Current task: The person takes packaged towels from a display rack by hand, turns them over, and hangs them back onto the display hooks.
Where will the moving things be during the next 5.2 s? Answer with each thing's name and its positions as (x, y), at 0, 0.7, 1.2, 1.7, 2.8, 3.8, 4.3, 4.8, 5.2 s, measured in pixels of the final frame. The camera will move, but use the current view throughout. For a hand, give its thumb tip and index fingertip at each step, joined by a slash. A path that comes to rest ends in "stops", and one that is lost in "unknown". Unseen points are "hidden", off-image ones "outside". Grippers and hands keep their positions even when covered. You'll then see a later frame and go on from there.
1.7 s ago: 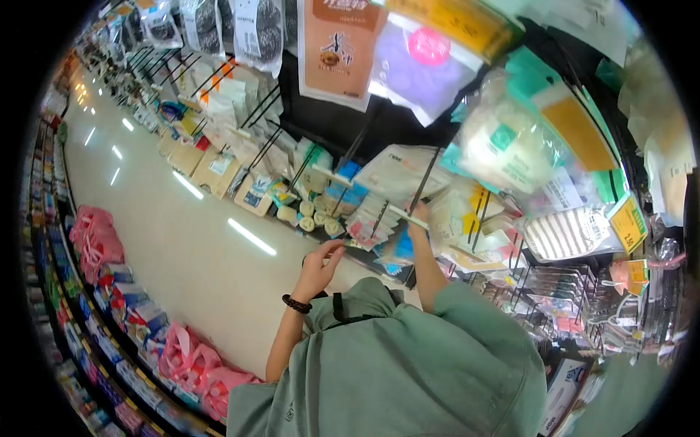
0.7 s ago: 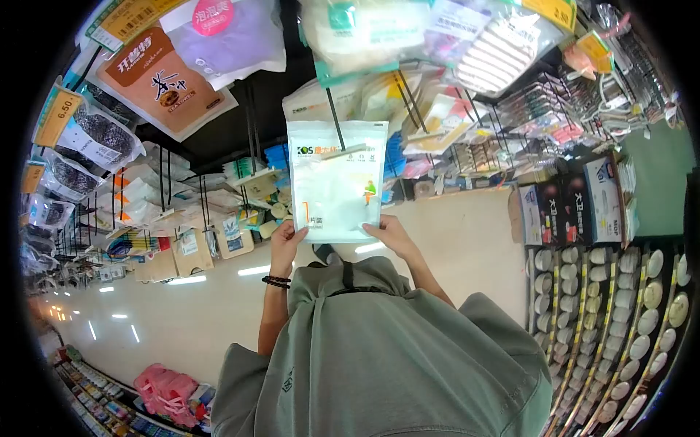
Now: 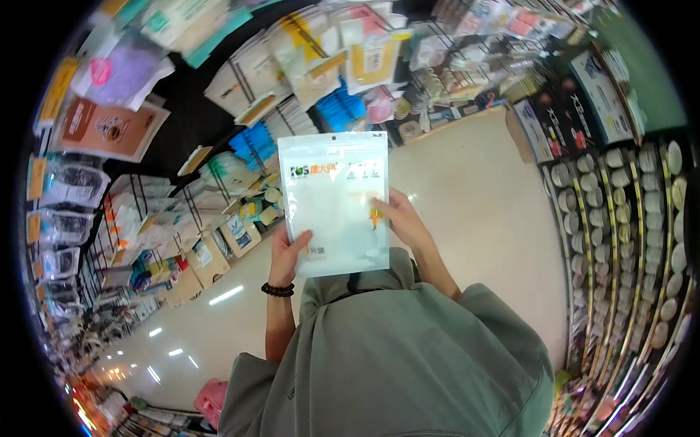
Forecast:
white KOS towel packet: (335, 204) (449, 183) (516, 114) (557, 121) (624, 158) (626, 97) (635, 110) (640, 151) (640, 161)
left hand: (308, 231)/(308, 219) (420, 166)/(423, 165) (502, 92)/(502, 97) (545, 130)/(546, 130) (612, 153)/(617, 153) (617, 93)/(616, 92) (623, 90)/(621, 91) (642, 118)/(646, 118) (644, 134)/(647, 135)
right hand: (371, 204)/(364, 191) (483, 183)/(474, 180) (536, 143)/(534, 140) (565, 152)/(577, 156) unknown

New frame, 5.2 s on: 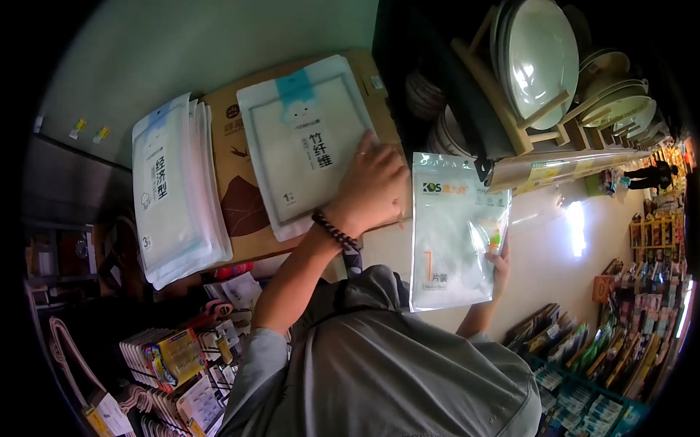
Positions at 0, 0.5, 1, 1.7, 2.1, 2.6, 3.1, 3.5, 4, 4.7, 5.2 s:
white KOS towel packet: (456, 232) (401, 201) (368, 181) (364, 176) (358, 174) (357, 173) (345, 166) (313, 163) (321, 156) (319, 151) (314, 161)
stack of teal-tab bamboo fiber towel packets: (308, 145) (259, 150) (220, 166) stops
stack of blue-tab economy towel packets: (175, 188) (175, 188) (175, 188) (175, 187) (178, 181) (174, 186) (152, 191) (149, 194) (146, 198) (138, 198) (130, 214)
left hand: (396, 191)/(404, 169) (344, 198)/(343, 180) (258, 257)/(250, 242) (140, 257)/(146, 240) (143, 230)/(152, 223) (159, 236)/(157, 228) (133, 236)/(134, 227) (131, 242)/(130, 228) (121, 239)/(120, 223) (142, 236)/(125, 223) (124, 252)/(112, 240)
right hand: (488, 259)/(496, 220) (437, 232)/(454, 192) (412, 188)/(423, 149) (402, 176)/(405, 143) (404, 175)/(404, 141) (400, 170)/(398, 139) (382, 158)/(378, 126) (333, 149)/(324, 123) (357, 148)/(351, 124) (336, 175)/(328, 147) (357, 254)/(352, 234)

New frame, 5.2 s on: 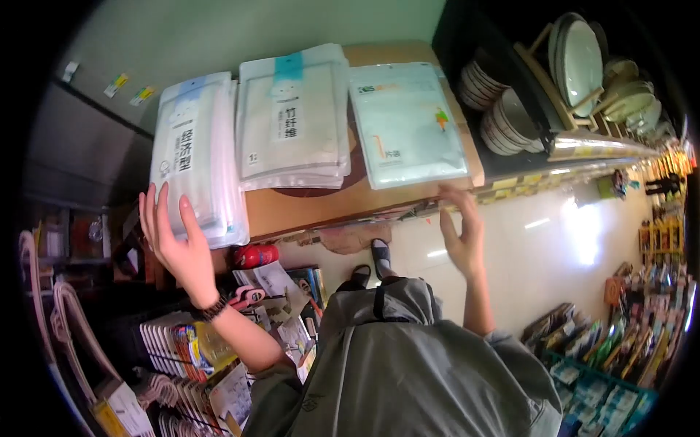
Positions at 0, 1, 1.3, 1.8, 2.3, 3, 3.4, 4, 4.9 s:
left hand: (181, 201)/(166, 185) (482, 415)/(488, 410) outside outside outside outside outside outside outside
right hand: (443, 213)/(442, 193) (468, 429)/(473, 423) outside outside outside outside outside outside outside

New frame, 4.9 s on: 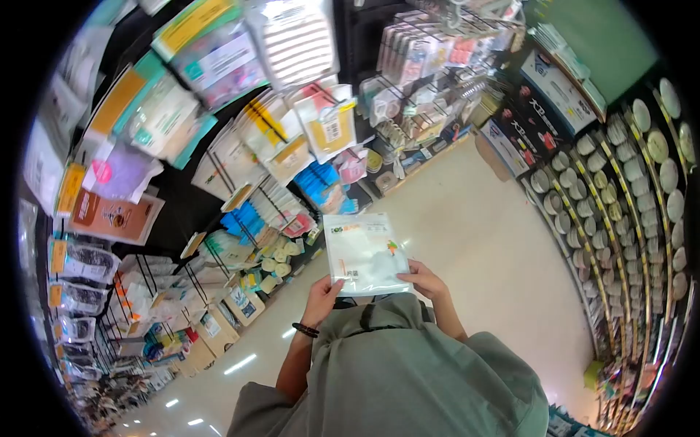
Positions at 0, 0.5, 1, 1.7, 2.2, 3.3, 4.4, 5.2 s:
white KOS towel packet: (365, 255) (475, 227) (512, 208) (560, 145) (567, 135) (604, 83) stops
left hand: (343, 282)/(348, 275) (432, 267)/(433, 253) (480, 215)/(480, 208) (521, 147)/(522, 143) (544, 131)/(544, 128) (593, 73)/(594, 70) (580, 76)/(580, 75) (584, 81)/(584, 81)
right hand: (398, 273)/(390, 264) (476, 270)/(479, 247) (509, 243)/(504, 238) (555, 171)/(554, 172) (562, 165)/(559, 166) (605, 107)/(607, 109) (597, 97)/(598, 96) (596, 97)/(597, 94)

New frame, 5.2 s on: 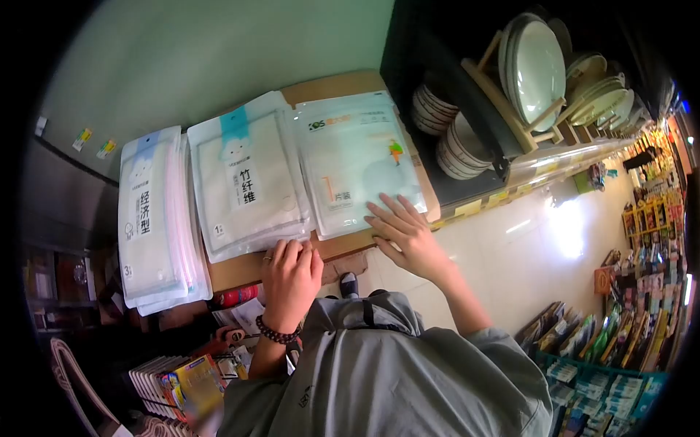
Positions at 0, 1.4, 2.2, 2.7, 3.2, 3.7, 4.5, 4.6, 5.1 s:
left hand: (313, 257)/(311, 248) (473, 430)/(481, 428) outside outside outside outside outside outside outside
right hand: (380, 240)/(371, 219) (480, 430)/(482, 428) outside outside outside outside outside outside outside

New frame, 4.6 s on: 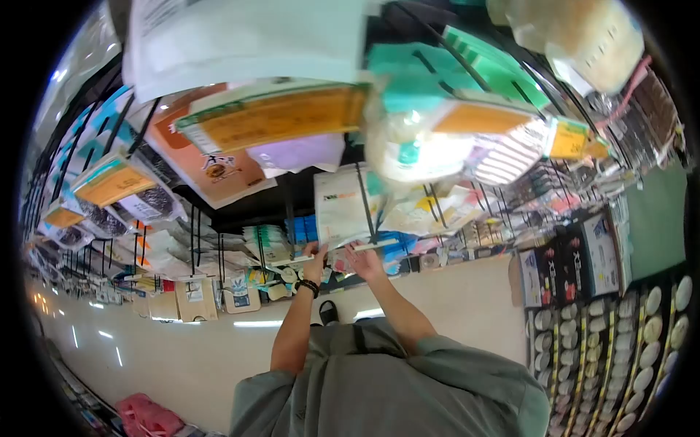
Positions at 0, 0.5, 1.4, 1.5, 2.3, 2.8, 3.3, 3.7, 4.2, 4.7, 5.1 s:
white KOS towel packet: (348, 208) (359, 248) (462, 380) (479, 385) (579, 340) (596, 327) (621, 308) (631, 293) (637, 272) (637, 270) (636, 278)
left hand: (325, 247)/(321, 245) (330, 294)/(329, 294) (417, 374)/(417, 369) (439, 378)/(439, 373) (552, 338)/(555, 332) (578, 322)/(580, 318) (605, 305)/(606, 301) (620, 288)/(621, 283) (632, 267)/(635, 264) (627, 270)/(629, 270) (623, 295)/(624, 297)
right hand: (361, 242)/(356, 241) (389, 275)/(385, 269) (452, 397)/(447, 387) (464, 402)/(462, 392) (564, 362)/(564, 358) (580, 347)/(580, 345) (610, 328)/(612, 325) (620, 310)/(621, 309) (627, 288)/(630, 288) (629, 286)/(632, 286) (615, 304)/(615, 303)

